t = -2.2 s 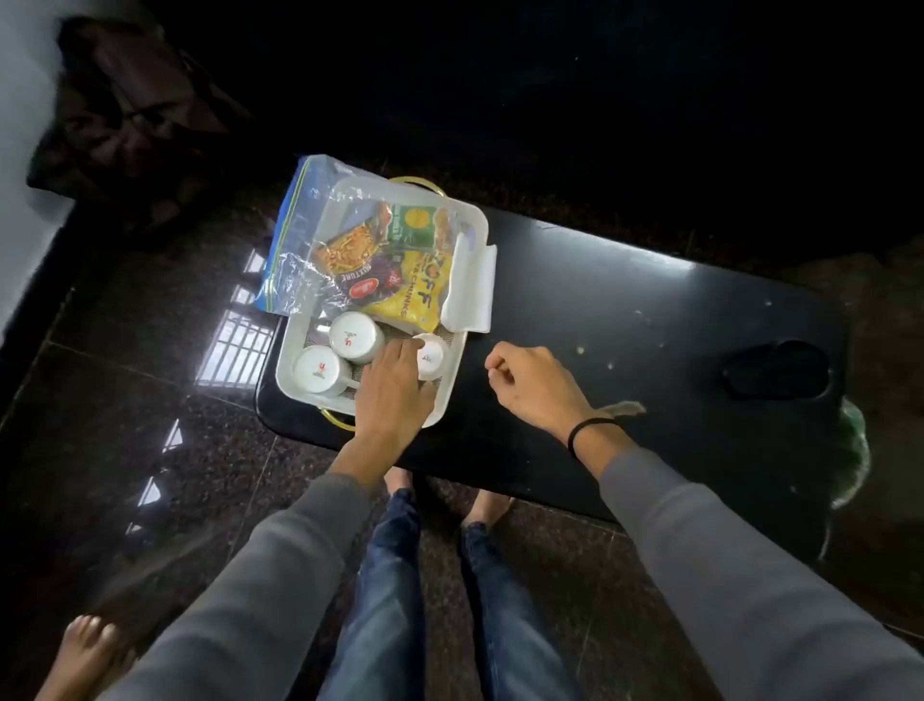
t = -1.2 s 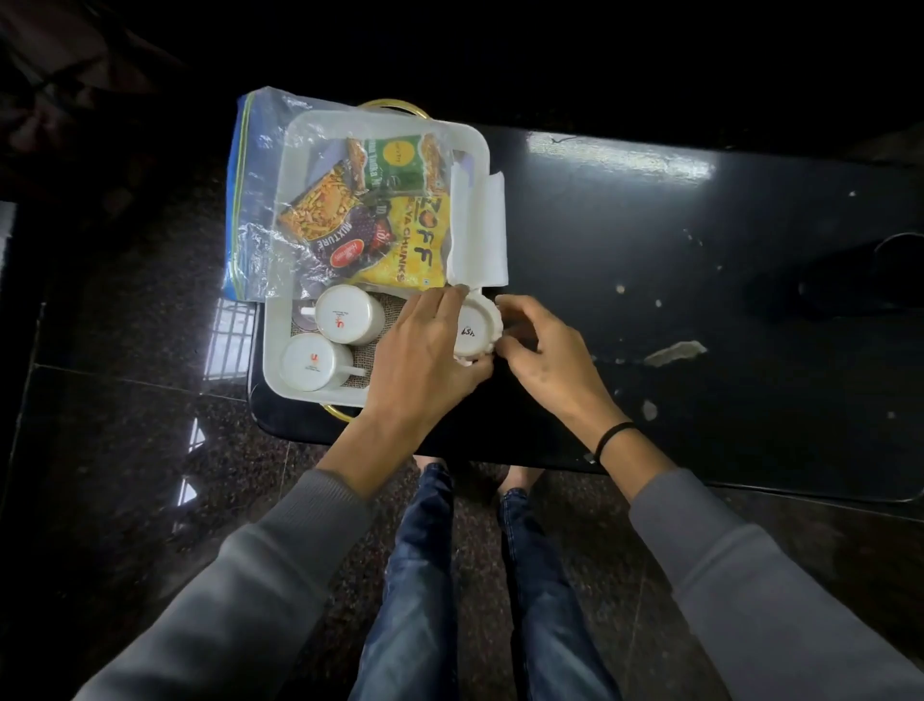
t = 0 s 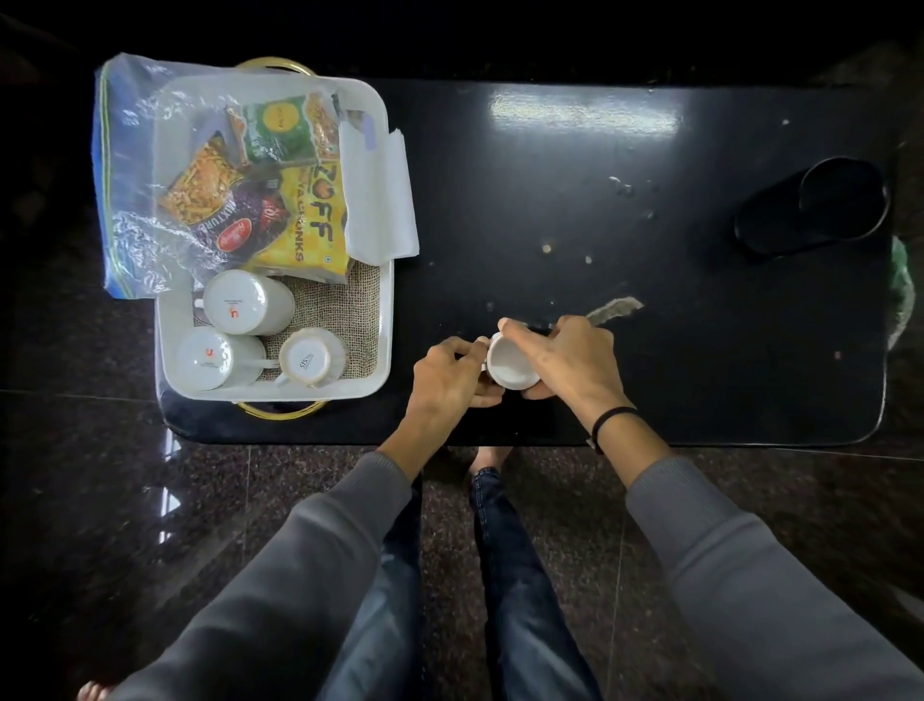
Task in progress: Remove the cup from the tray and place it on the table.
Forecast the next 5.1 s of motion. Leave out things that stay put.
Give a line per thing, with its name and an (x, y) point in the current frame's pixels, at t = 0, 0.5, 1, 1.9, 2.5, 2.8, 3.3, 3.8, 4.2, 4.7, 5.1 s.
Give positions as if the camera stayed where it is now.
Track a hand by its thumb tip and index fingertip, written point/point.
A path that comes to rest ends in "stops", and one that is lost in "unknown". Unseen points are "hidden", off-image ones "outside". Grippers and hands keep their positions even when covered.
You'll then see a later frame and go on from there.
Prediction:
small white patterned cup: (310, 357) (310, 357) (312, 354) (387, 338) (616, 335) (659, 362) (618, 363) (620, 360) (602, 361) stops
left hand: (483, 337)/(484, 353) (448, 329)/(447, 348) (291, 373)/(271, 366) (368, 375)/(329, 327) (653, 376)/(623, 304) (687, 389)/(678, 330) (639, 391)/(631, 332) (602, 400)/(620, 328) (556, 341)/(558, 275) (259, 337)/(246, 297) (224, 335)/(208, 296)
right hand: (500, 321)/(538, 341) (507, 315)/(540, 334) (318, 352)/(336, 335) (378, 312)/(382, 318) (697, 327)/(661, 327) (713, 353)/(690, 358) (659, 355)/(645, 346) (658, 353)/(659, 345) (562, 324)/(566, 305) (286, 334)/(288, 287) (260, 333)/(210, 270)

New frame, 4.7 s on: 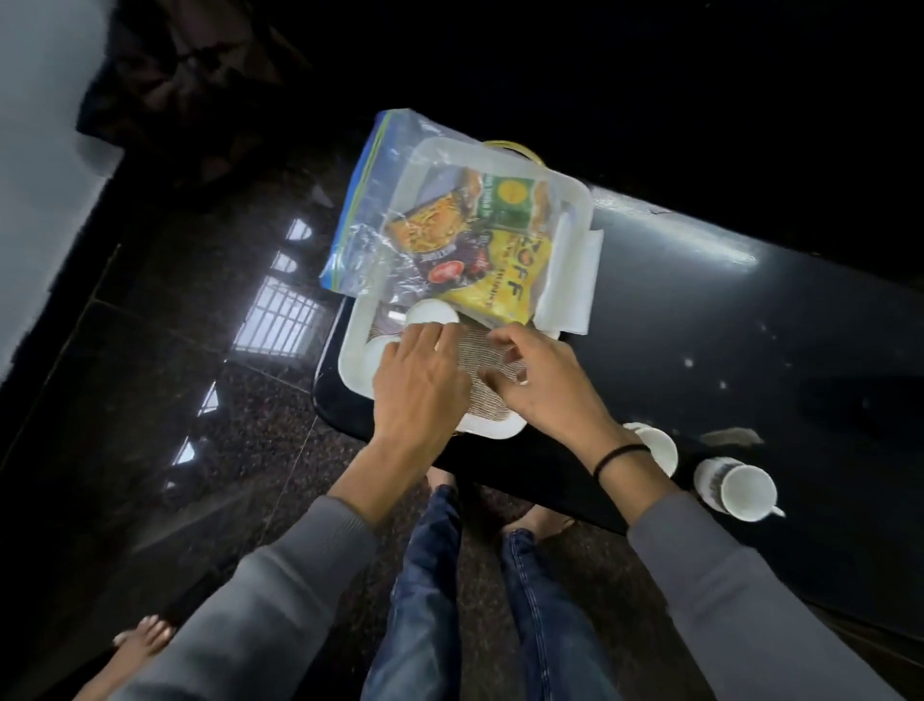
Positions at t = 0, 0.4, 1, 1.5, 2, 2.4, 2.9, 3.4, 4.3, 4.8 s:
white mug: (430, 315) (432, 332) (540, 347) (653, 368) (661, 372) stops
white mug: (377, 356) (377, 356) (377, 356) (377, 356) (377, 356) (377, 356) (377, 356) (401, 347) (455, 329) (678, 338)
left hand: (456, 366)/(454, 329) (418, 352)/(417, 315) (530, 312)/(537, 314) (623, 386)/(635, 344) (637, 377)/(646, 357) (638, 381)/(650, 360) (642, 372)/(642, 343) (478, 338)/(480, 324) (479, 342)/(462, 303) (671, 298)/(669, 327)
right hand: (479, 371)/(487, 331) (437, 357)/(419, 294) (544, 342)/(561, 320) (690, 333)/(656, 357) (715, 347)/(687, 353) (720, 349)/(702, 368) (717, 344)/(706, 368) (489, 316)/(489, 336) (505, 290)/(491, 324) (708, 323)/(693, 317)

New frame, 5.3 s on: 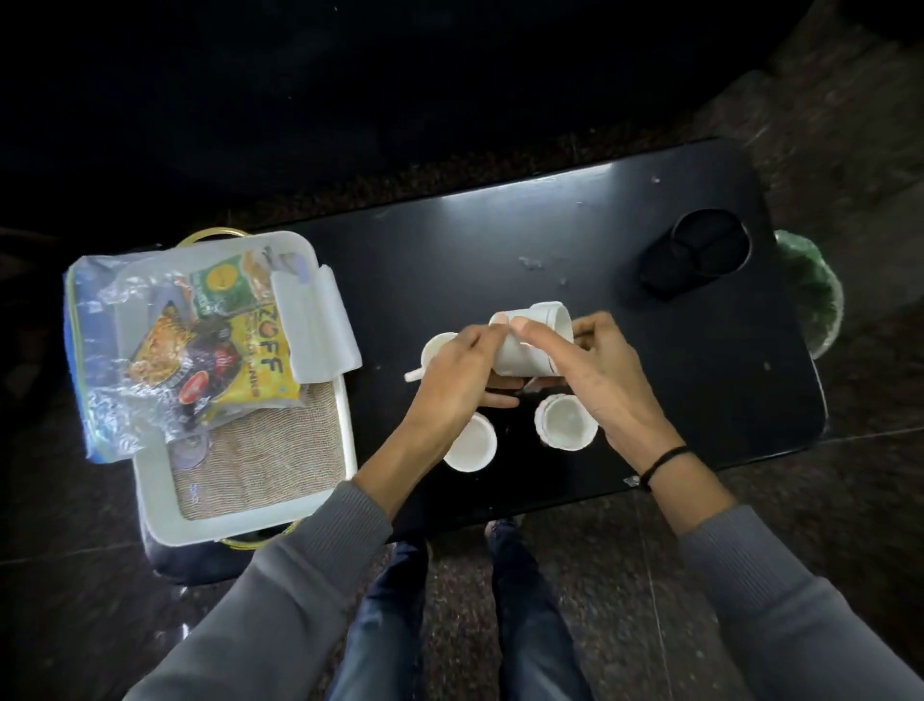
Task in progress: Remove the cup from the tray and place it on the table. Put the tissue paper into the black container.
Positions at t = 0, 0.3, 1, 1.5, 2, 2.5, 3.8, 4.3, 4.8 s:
white mug: (530, 340) (576, 340) (563, 335) stops
white tissue paper: (316, 324) (316, 324) (316, 324) (316, 324) (316, 324) (316, 324) (315, 326) (290, 316) (283, 310)
left hand: (499, 319)/(515, 334) (548, 336)/(548, 314) (569, 370)/(557, 339) (559, 369)/(533, 323) (544, 355)/(516, 324) (347, 310)/(348, 282) (294, 312)/(277, 317) (253, 314)/(264, 323) (245, 300)/(268, 306)
right hand: (519, 320)/(553, 327) (564, 322)/(589, 309) (541, 314)/(587, 323) (572, 303)/(581, 315) (563, 307)/(573, 310) (343, 279)/(358, 289) (313, 301)/(332, 266) (303, 290)/(311, 300) (305, 294)/(302, 296)

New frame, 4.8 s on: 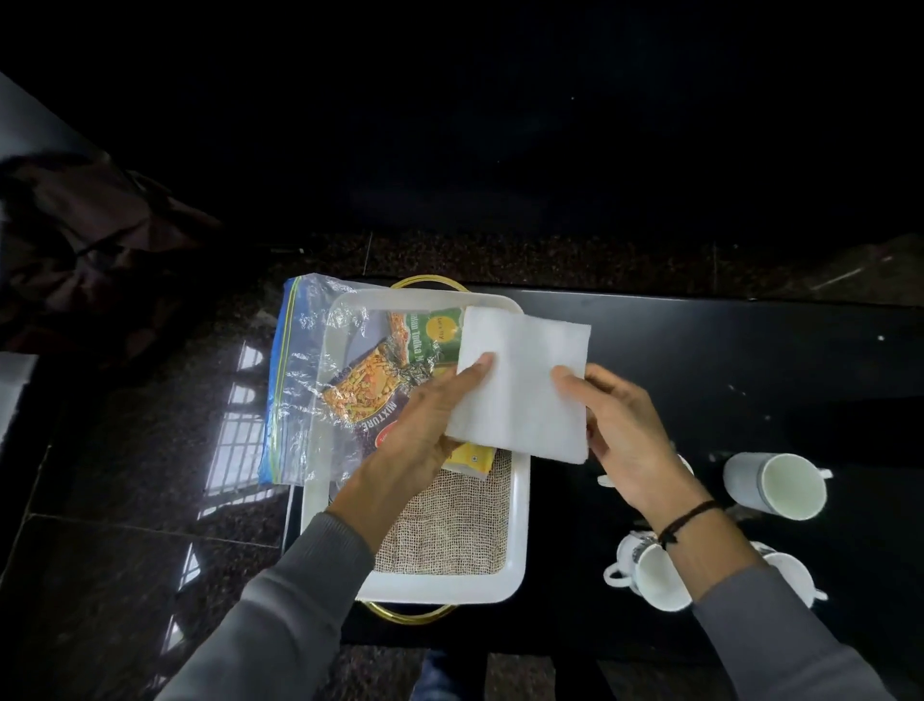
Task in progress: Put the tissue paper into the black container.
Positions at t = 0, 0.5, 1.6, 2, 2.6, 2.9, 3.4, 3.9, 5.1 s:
white tissue paper: (521, 384) (556, 416) (843, 431) (880, 445) outside outside outside outside outside
left hand: (492, 366)/(496, 373) (547, 380)/(544, 383) (814, 380)/(817, 387) (859, 387)/(853, 374) outside outside outside/(916, 398) outside outside
right hand: (554, 376)/(546, 376) (578, 396)/(593, 386) (893, 496)/(909, 406) outside outside outside outside outside outside

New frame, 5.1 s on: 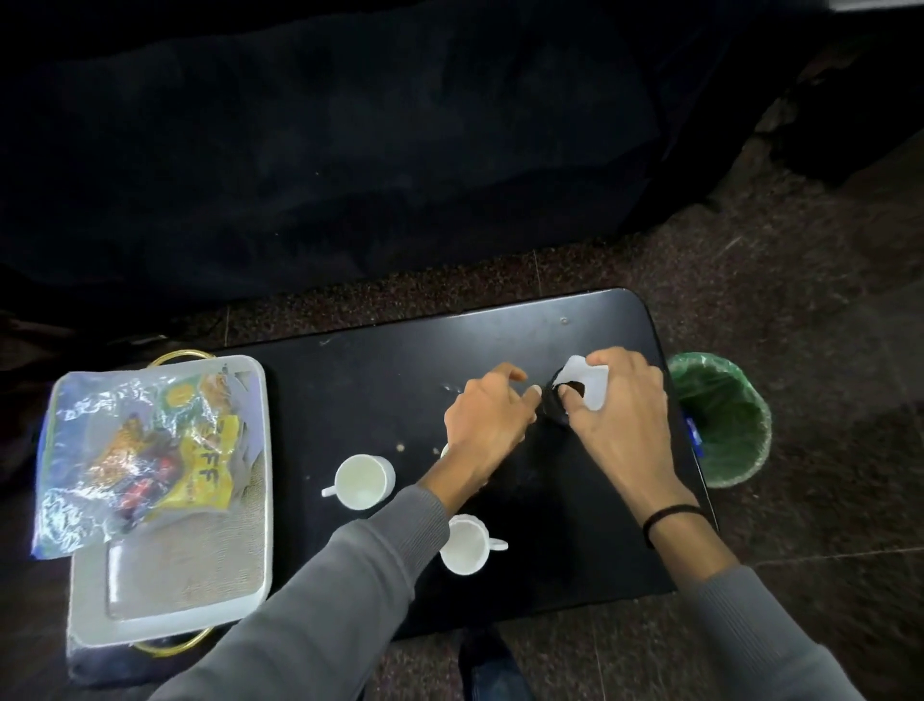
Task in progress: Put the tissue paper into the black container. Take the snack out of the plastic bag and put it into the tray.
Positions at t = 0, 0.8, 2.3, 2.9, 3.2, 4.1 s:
clear zip bag with blue seal: (137, 455) (137, 455) (101, 443) (98, 486) (72, 500) outside
left hand: (535, 381)/(527, 375) (179, 448)/(193, 441) outside outside outside outside
right hand: (568, 394)/(590, 366) (194, 450)/(198, 434) outside outside outside outside

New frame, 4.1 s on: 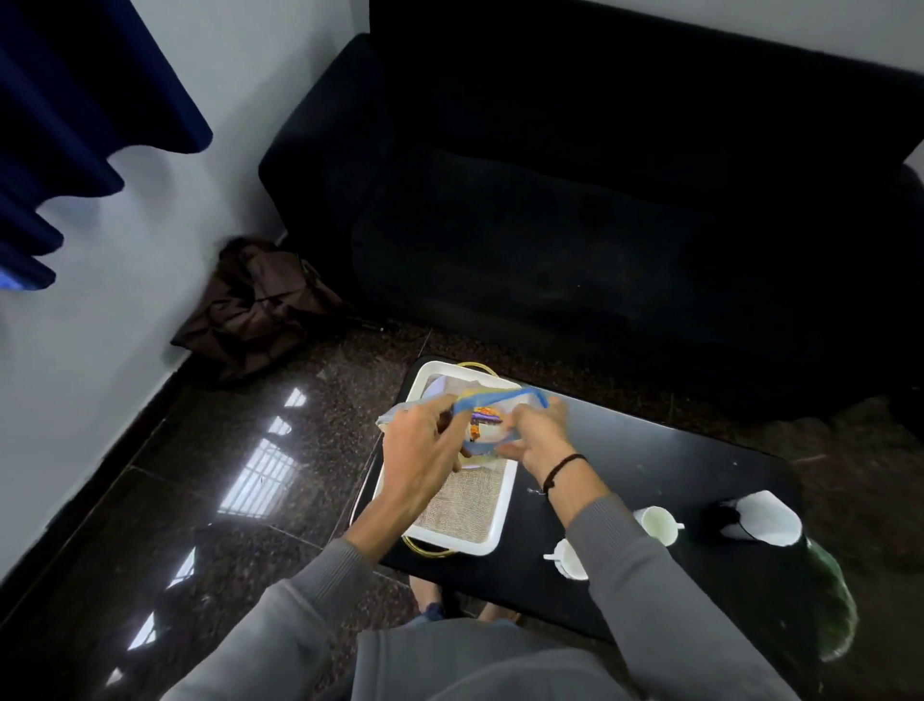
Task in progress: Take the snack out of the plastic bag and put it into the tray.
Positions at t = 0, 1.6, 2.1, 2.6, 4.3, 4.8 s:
clear zip bag with blue seal: (469, 422) (503, 423) (486, 432) (470, 447) (428, 455) (462, 468)
yellow snack packet: (418, 384) (418, 384) (418, 384) (418, 384) (418, 384) (437, 423)
left hand: (469, 401)/(469, 427) (421, 393)/(451, 409) (432, 422)/(447, 431) (421, 441)/(422, 444) (373, 445)/(395, 446) (399, 445)/(424, 449)

